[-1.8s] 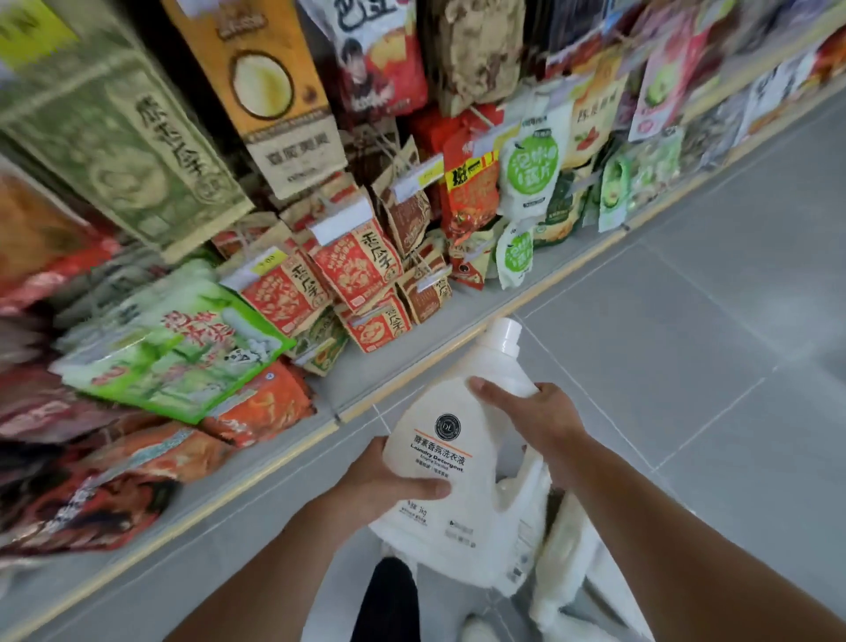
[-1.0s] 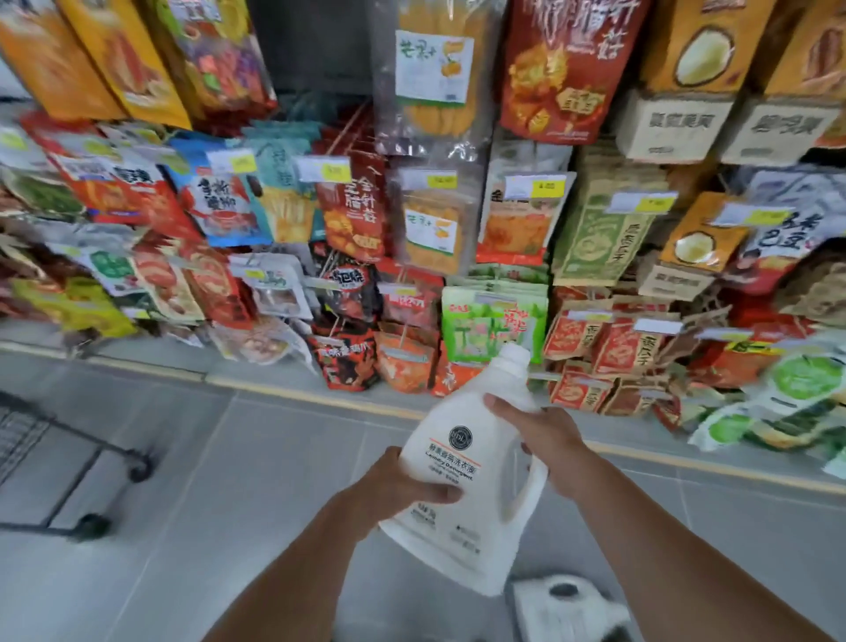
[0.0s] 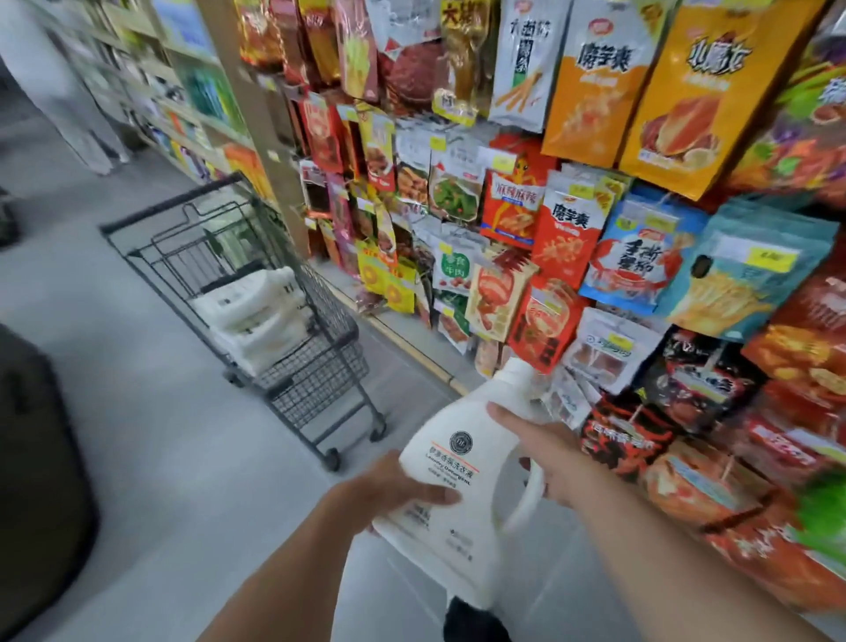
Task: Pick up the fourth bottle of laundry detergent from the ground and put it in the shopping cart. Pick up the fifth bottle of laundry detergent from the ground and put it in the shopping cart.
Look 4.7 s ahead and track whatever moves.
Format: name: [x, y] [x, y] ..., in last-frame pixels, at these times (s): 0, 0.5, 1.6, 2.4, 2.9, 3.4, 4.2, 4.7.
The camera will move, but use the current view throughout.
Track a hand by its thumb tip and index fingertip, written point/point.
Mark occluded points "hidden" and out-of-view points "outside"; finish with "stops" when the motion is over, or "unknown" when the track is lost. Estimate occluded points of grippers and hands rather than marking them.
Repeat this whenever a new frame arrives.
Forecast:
white laundry detergent bottle: [463, 484] [359, 353] [224, 277] [223, 270] [225, 269] stops
left hand: [461, 499]/[438, 479] [356, 354]/[341, 357] [208, 272]/[216, 277] [214, 261]/[201, 278] [213, 264]/[195, 274] [213, 238]/[205, 252] [291, 235]/[283, 244] [394, 311]/[398, 313]
right hand: [482, 409]/[504, 440] [365, 296]/[397, 326] [237, 237]/[268, 271] [235, 238]/[259, 264] [236, 247]/[255, 261] [263, 232]/[259, 231] [374, 254]/[368, 251] [471, 363]/[465, 358]

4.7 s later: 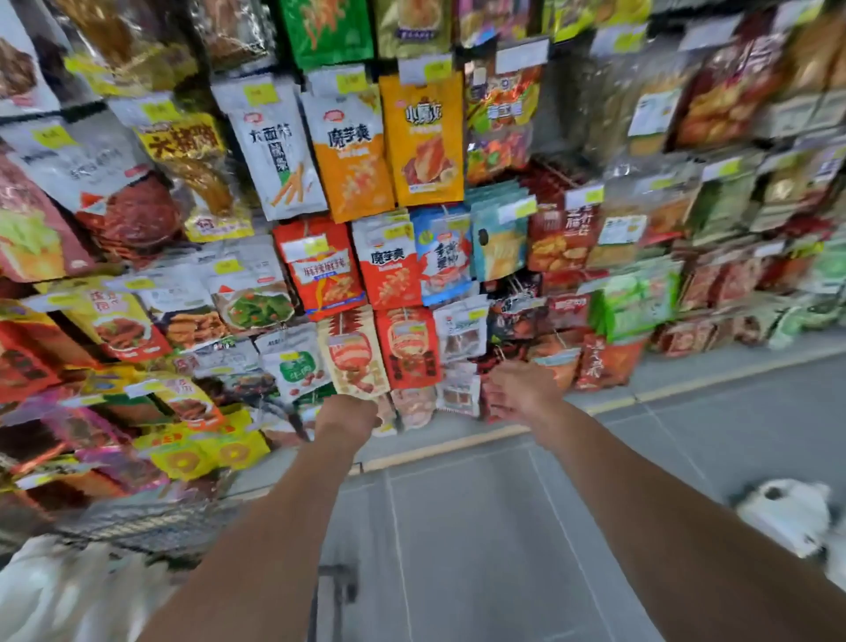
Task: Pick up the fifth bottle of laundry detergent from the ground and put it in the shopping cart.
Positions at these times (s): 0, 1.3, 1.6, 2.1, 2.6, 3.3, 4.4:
white laundry detergent bottle: [785, 515] [785, 515] [785, 515] [785, 515] [785, 515] [781, 513] [823, 405]
left hand: [374, 417]/[370, 418] [791, 358]/[800, 360] [845, 375]/outside outside [812, 482]/[778, 472] [788, 506]/[755, 499] [834, 398]/[794, 392]
right hand: [491, 385]/[491, 383] outside outside outside [838, 466]/outside [785, 477]/[806, 498] [839, 372]/[845, 388]

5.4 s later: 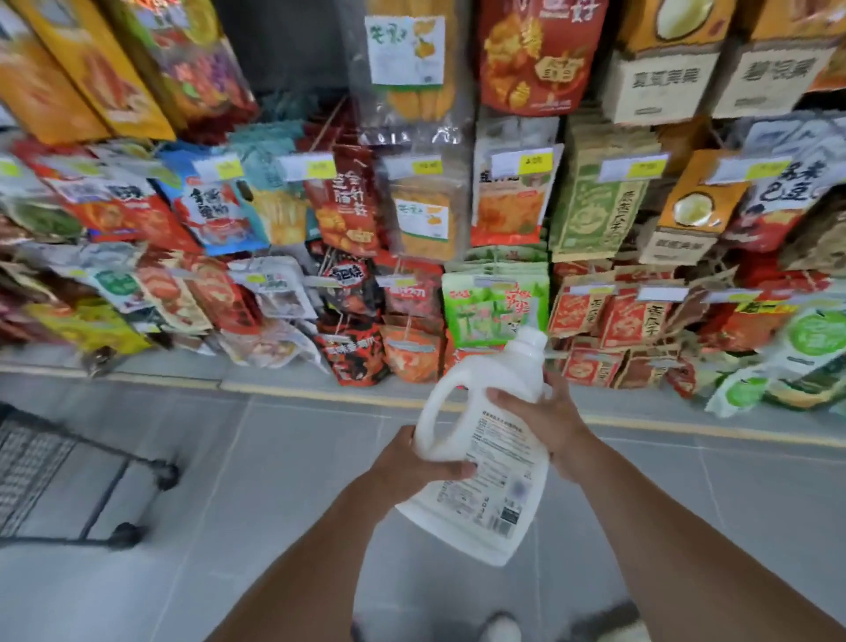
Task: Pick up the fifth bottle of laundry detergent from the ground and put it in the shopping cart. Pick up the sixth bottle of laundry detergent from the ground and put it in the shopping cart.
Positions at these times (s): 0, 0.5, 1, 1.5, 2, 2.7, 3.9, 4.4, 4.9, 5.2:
white laundry detergent bottle: [478, 453] [236, 494] [6, 554] outside outside outside [24, 500] [24, 500] hidden hidden
left hand: [471, 478]/[446, 450] [162, 528]/[167, 496] outside outside outside outside outside outside [18, 450]/[20, 460] [131, 491]/[139, 499]
right hand: [485, 396]/[530, 374] [183, 443]/[249, 406] outside outside outside outside outside outside [46, 540]/[59, 524] [138, 637]/[163, 620]

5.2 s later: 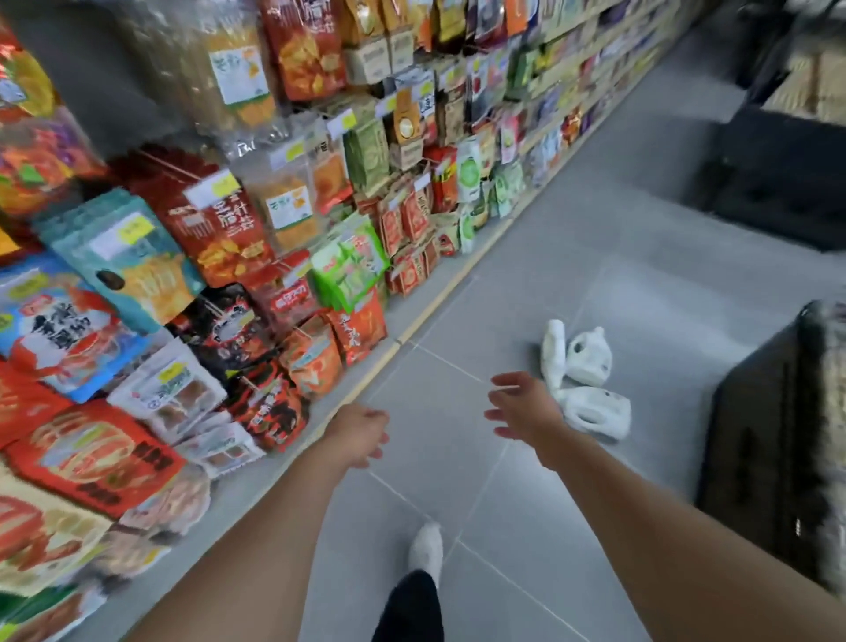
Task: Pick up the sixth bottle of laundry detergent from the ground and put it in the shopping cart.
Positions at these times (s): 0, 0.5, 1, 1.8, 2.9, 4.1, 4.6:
white laundry detergent bottle: [553, 355] [553, 355] [553, 355] [553, 355] [527, 355] [533, 297] [531, 234]
left hand: [383, 414]/[387, 424] [469, 316]/[466, 331] [531, 295]/[534, 299] [577, 313]/[579, 313] [522, 349]/[520, 352] [533, 287]/[518, 290] [529, 216]/[501, 229]
right hand: [494, 399]/[490, 386] [557, 319]/[564, 313] [613, 311]/[618, 309] [611, 323]/[611, 325] [540, 350]/[544, 357] [536, 276]/[538, 284] [529, 206]/[531, 213]

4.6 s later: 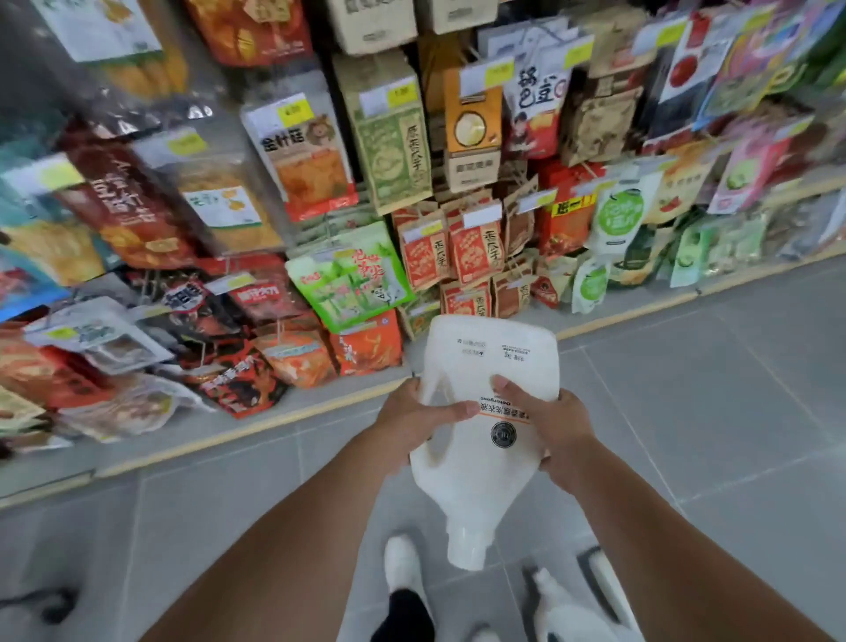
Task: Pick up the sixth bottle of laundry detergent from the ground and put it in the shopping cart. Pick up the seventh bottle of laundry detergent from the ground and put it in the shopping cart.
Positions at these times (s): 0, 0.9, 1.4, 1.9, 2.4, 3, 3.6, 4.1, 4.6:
white laundry detergent bottle: [484, 426] outside outside outside outside outside outside outside outside
left hand: [479, 402]/[445, 384] outside outside outside outside outside outside outside outside
right hand: [493, 384]/[509, 390] outside outside outside outside outside outside outside outside

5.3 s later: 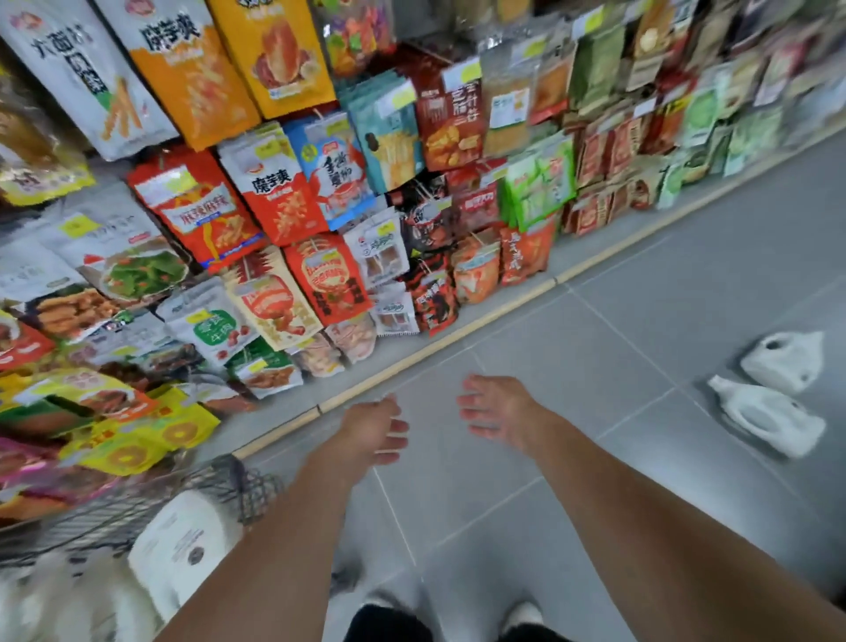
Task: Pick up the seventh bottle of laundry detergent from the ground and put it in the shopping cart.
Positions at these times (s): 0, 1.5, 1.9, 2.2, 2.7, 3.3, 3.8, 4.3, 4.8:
white laundry detergent bottle: [769, 416] [769, 416] [769, 416] [769, 416] [771, 416] [762, 418] outside outside outside
left hand: [396, 397]/[401, 416] [814, 277]/[805, 285] outside outside [795, 395]/[772, 383] [780, 403]/[765, 404] outside outside outside
right hand: [465, 380]/[461, 389] outside outside outside [819, 423]/[815, 456] [813, 417]/[813, 447] outside outside outside

